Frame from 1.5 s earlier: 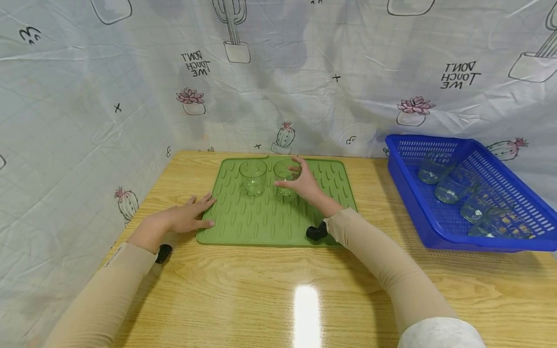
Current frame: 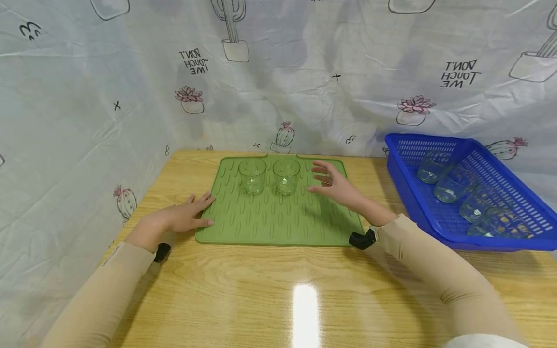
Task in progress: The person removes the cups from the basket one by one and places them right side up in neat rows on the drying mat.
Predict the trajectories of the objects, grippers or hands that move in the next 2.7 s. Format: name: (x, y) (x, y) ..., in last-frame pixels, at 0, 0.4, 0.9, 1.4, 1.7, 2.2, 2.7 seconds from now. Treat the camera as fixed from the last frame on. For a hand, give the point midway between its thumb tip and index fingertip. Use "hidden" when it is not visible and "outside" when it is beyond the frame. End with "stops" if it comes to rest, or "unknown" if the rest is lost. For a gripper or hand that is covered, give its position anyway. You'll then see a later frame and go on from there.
right hand: (308, 174) (325, 177) (355, 182) (390, 200) (410, 204) (455, 206) (496, 205)

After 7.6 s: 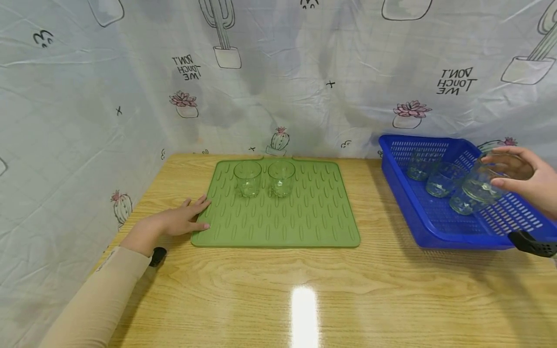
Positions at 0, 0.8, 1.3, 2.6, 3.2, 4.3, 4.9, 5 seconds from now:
clear drinking glass: (492, 179) (454, 156) (418, 150) (340, 157) (323, 171) (323, 177) stops
right hand: (494, 164) (448, 145) (410, 139) (332, 149) (316, 162) (317, 168) stops

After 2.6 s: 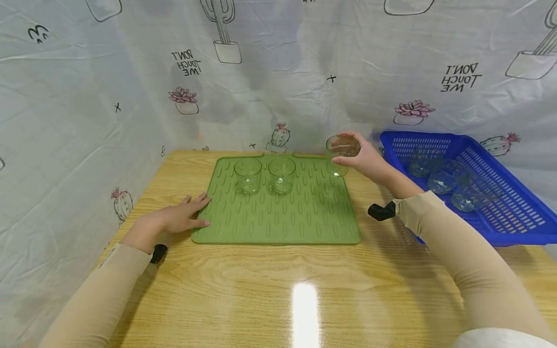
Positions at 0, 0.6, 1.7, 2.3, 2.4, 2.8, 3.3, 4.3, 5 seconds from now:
clear drinking glass: (340, 156) (323, 169) (323, 176) stops
right hand: (333, 147) (316, 160) (318, 165) (319, 166) (320, 166) (323, 165) (338, 154) (347, 148) (390, 128)

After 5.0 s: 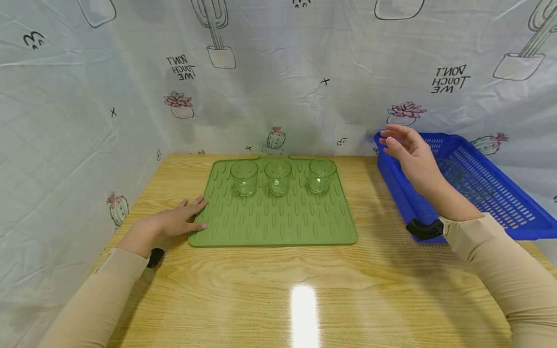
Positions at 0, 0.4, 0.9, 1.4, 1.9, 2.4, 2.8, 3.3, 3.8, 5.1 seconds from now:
clear drinking glass: (440, 178) (440, 178) (440, 178) (440, 178) (440, 178) (440, 178) (441, 180) (439, 180) (441, 177) (450, 160)
right hand: (385, 131) (415, 120) (440, 119) (446, 129) (444, 150) (439, 165) (441, 172) (441, 173) (444, 169) (447, 144)

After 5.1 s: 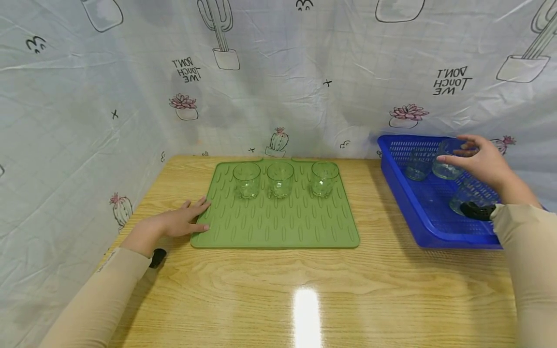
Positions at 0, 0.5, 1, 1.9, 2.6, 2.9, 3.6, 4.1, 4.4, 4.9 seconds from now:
clear drinking glass: (452, 159) (447, 158) (443, 155) (413, 155) (385, 154) (372, 158) (336, 178) (311, 188) (294, 195) (268, 213)
right hand: (449, 144) (443, 142) (437, 140) (405, 141) (376, 141) (364, 144) (329, 169) (301, 180) (283, 189) (256, 209)

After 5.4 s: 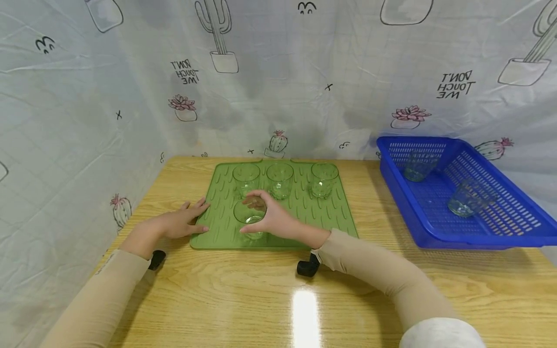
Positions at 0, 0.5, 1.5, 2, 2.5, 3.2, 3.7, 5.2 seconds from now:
right hand: (240, 213) (229, 214) (231, 212) (242, 204) (258, 202) (293, 199) (329, 179) (405, 134)

